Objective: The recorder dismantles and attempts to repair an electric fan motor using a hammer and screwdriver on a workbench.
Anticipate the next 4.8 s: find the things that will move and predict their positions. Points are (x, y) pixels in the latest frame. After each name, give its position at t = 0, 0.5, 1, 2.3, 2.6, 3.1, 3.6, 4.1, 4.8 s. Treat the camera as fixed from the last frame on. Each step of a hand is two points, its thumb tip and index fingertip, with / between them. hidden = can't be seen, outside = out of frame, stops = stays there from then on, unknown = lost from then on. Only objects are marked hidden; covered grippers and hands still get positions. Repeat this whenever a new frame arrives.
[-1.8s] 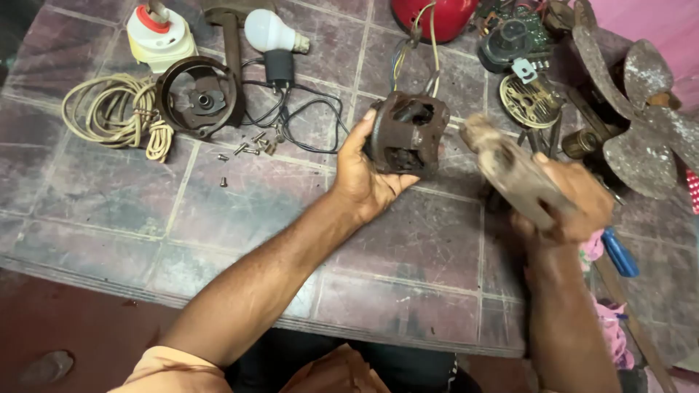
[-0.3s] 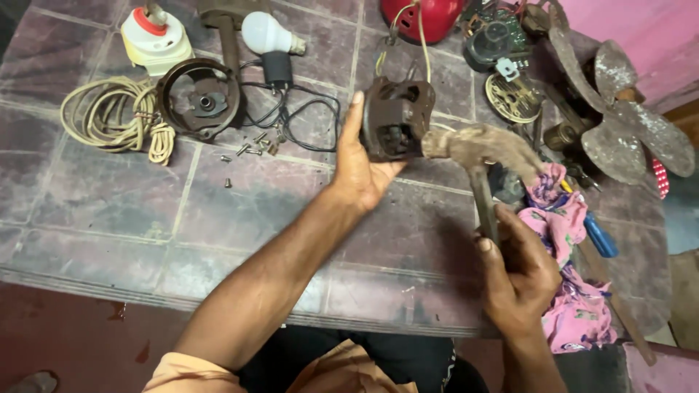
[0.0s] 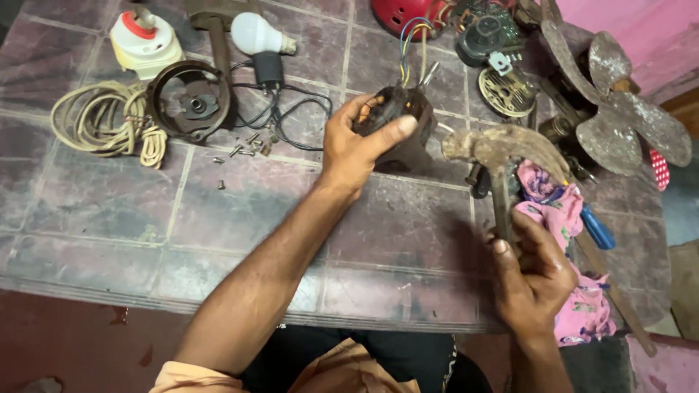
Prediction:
rusty fan motor with copper windings and attached cord: (402, 127) (429, 136) (439, 136) (428, 141) (461, 159) (412, 132) (419, 133) (420, 136) (421, 151)
rusty claw hammer with metal handle: (499, 183) (556, 187) (546, 193) (539, 179) (525, 165) (507, 174) (518, 182) (515, 186) (502, 150)
left hand: (407, 125)/(393, 97) (432, 171)/(403, 106) (433, 170)/(412, 110) (416, 162)/(399, 110) (421, 185)/(430, 124) (421, 156)/(395, 104) (417, 158)/(392, 102) (417, 164)/(396, 107) (398, 185)/(400, 125)
right hand: (499, 244)/(518, 215) (548, 241)/(568, 220) (534, 246)/(555, 228) (531, 235)/(549, 206) (500, 208)/(500, 186) (518, 229)/(529, 196) (533, 221)/(543, 195) (525, 226)/(538, 200) (503, 179)/(502, 157)

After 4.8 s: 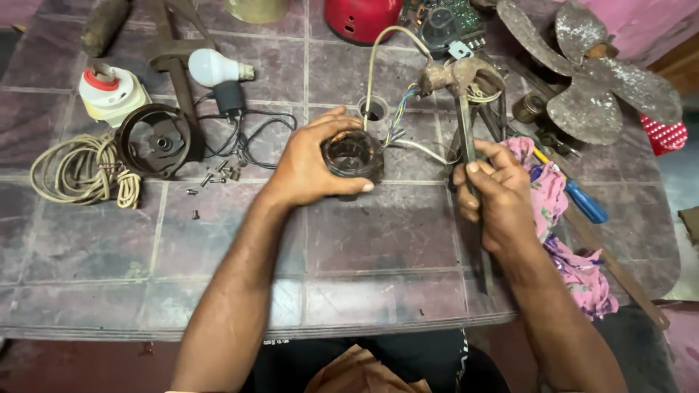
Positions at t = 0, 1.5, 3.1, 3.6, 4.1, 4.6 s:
rusty fan motor with copper windings and attached cord: (354, 156) (367, 168) (367, 168) (349, 161) (345, 162) (334, 164)
rusty claw hammer with metal handle: (467, 136) (498, 140) (487, 148) (485, 146) (452, 185) (446, 193)
left hand: (365, 188)/(357, 129) (415, 106)/(448, 73) outside (368, 185)/(323, 122) (362, 196)/(335, 125) (365, 184)/(334, 130)
right hand: (472, 166)/(470, 143) (524, 155)/(504, 142) (519, 154)/(490, 146) (487, 167)/(485, 145) (479, 223)/(472, 188) (471, 225)/(463, 190)

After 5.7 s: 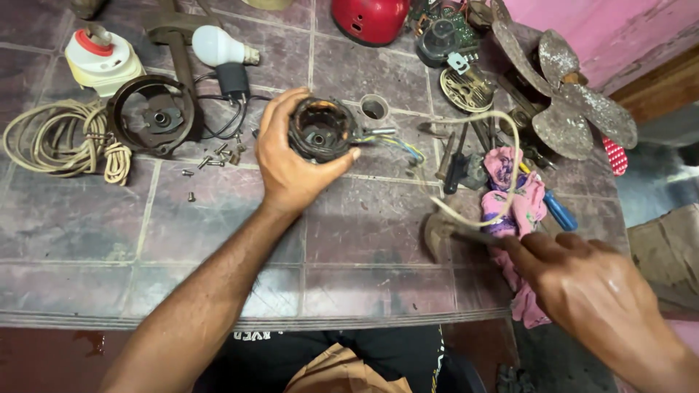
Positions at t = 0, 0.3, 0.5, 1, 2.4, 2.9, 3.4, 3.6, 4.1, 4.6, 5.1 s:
rusty fan motor with copper windings and attached cord: (322, 130) (326, 136) (338, 147) (338, 152) (344, 156) (346, 157) (341, 163) (342, 168) (346, 161) stops
rusty claw hammer with metal handle: (475, 237) (491, 293) (548, 213) (440, 202) (440, 207) (439, 203) (461, 196) (463, 200) (456, 196) (491, 193) (526, 192)
left hand: (354, 150)/(309, 100) (355, 155)/(313, 104) (360, 170)/(327, 113) (361, 177)/(331, 120) (362, 182)/(341, 125) (363, 187)/(346, 128) (348, 197)/(352, 128) (335, 194)/(323, 120) (368, 192)/(331, 127) (376, 194)/(344, 134) (373, 188)/(344, 131)
right hand: (534, 269)/(511, 238) (570, 316)/(541, 280) (575, 272)/(573, 230) (466, 234)/(467, 210) (463, 240)/(466, 216) (459, 239)/(457, 215) (476, 238)/(483, 212) (475, 240)/(482, 212) (468, 239)/(476, 210) (504, 231)/(515, 207) (528, 244)/(541, 219)

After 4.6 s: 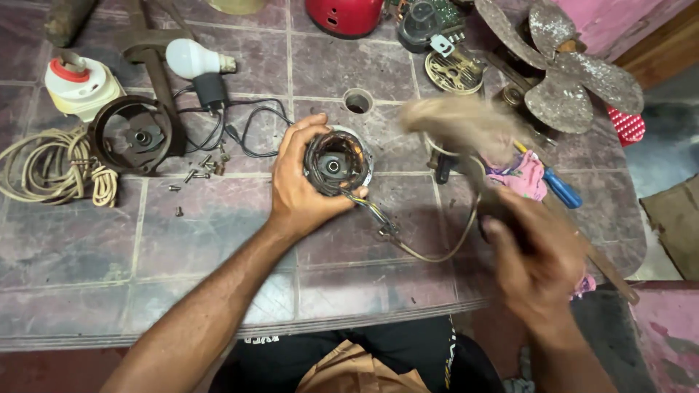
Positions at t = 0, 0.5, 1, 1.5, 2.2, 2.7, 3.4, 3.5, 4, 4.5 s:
rusty fan motor with copper windings and attached cord: (337, 162) (334, 159) (332, 155) (326, 162) (328, 157) (311, 157) (319, 165) (316, 187) (319, 189) (327, 188)
rusty claw hammer with metal handle: (481, 180) (515, 176) (548, 163) (538, 166) (530, 137) (470, 152) (439, 196) (437, 199) (435, 203) (429, 209)
left hand: (365, 189)/(327, 132) (361, 184)/(326, 128) (360, 184)/(317, 122) (352, 184)/(313, 131) (351, 180)/(314, 127) (298, 133)/(288, 118) (309, 187)/(297, 182) (313, 177)/(298, 171) (307, 176)/(320, 150) (312, 172)/(334, 152)
right hand: (497, 218)/(506, 192) (520, 230)/(533, 204) (543, 226)/(559, 205) (530, 232)/(555, 208) (507, 216)/(524, 205) (478, 204)/(486, 170) (458, 237)/(464, 205) (455, 239)/(461, 206) (454, 245)/(461, 210) (449, 250)/(453, 223)

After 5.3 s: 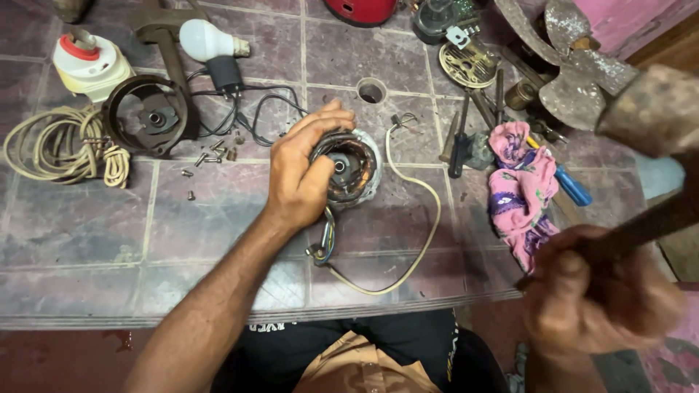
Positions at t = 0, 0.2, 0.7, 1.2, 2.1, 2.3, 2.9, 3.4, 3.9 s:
rusty fan motor with copper windings and attached cord: (346, 169) (345, 169) (342, 172) (332, 168) (329, 155) (331, 156) (332, 160) (320, 150) (316, 156)
rusty claw hammer with metal handle: (661, 202) (437, 191) (433, 200) (432, 200) (445, 193) (446, 193) (424, 208) (426, 199) (413, 202)
left hand: (323, 161)/(345, 129) (325, 162)/(346, 130) (321, 160)/(343, 133) (312, 154)/(329, 129) (328, 217)/(323, 94) (352, 210)/(332, 95) (306, 140)/(319, 109) (290, 134)/(285, 92) (292, 143)/(288, 98)
right hand: (579, 251)/(616, 233) (462, 230)/(464, 204) (465, 234)/(462, 209) (466, 235)/(465, 209) (467, 239)/(475, 203) (467, 239)/(475, 202) (451, 242)/(448, 216) (465, 241)/(459, 214) (456, 240)/(451, 216)

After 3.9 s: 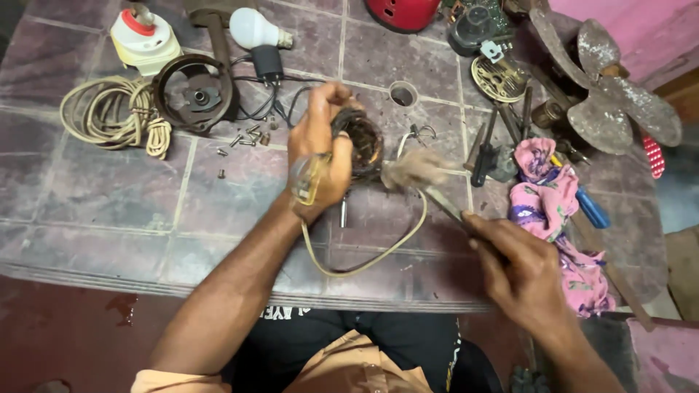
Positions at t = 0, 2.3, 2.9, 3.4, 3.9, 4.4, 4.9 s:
rusty claw hammer with metal handle: (442, 202) (444, 152) stops
left hand: (334, 133)/(339, 90) (327, 130)/(336, 110) (321, 121)/(335, 110) (319, 113)/(335, 113) (325, 115)/(338, 115) stops

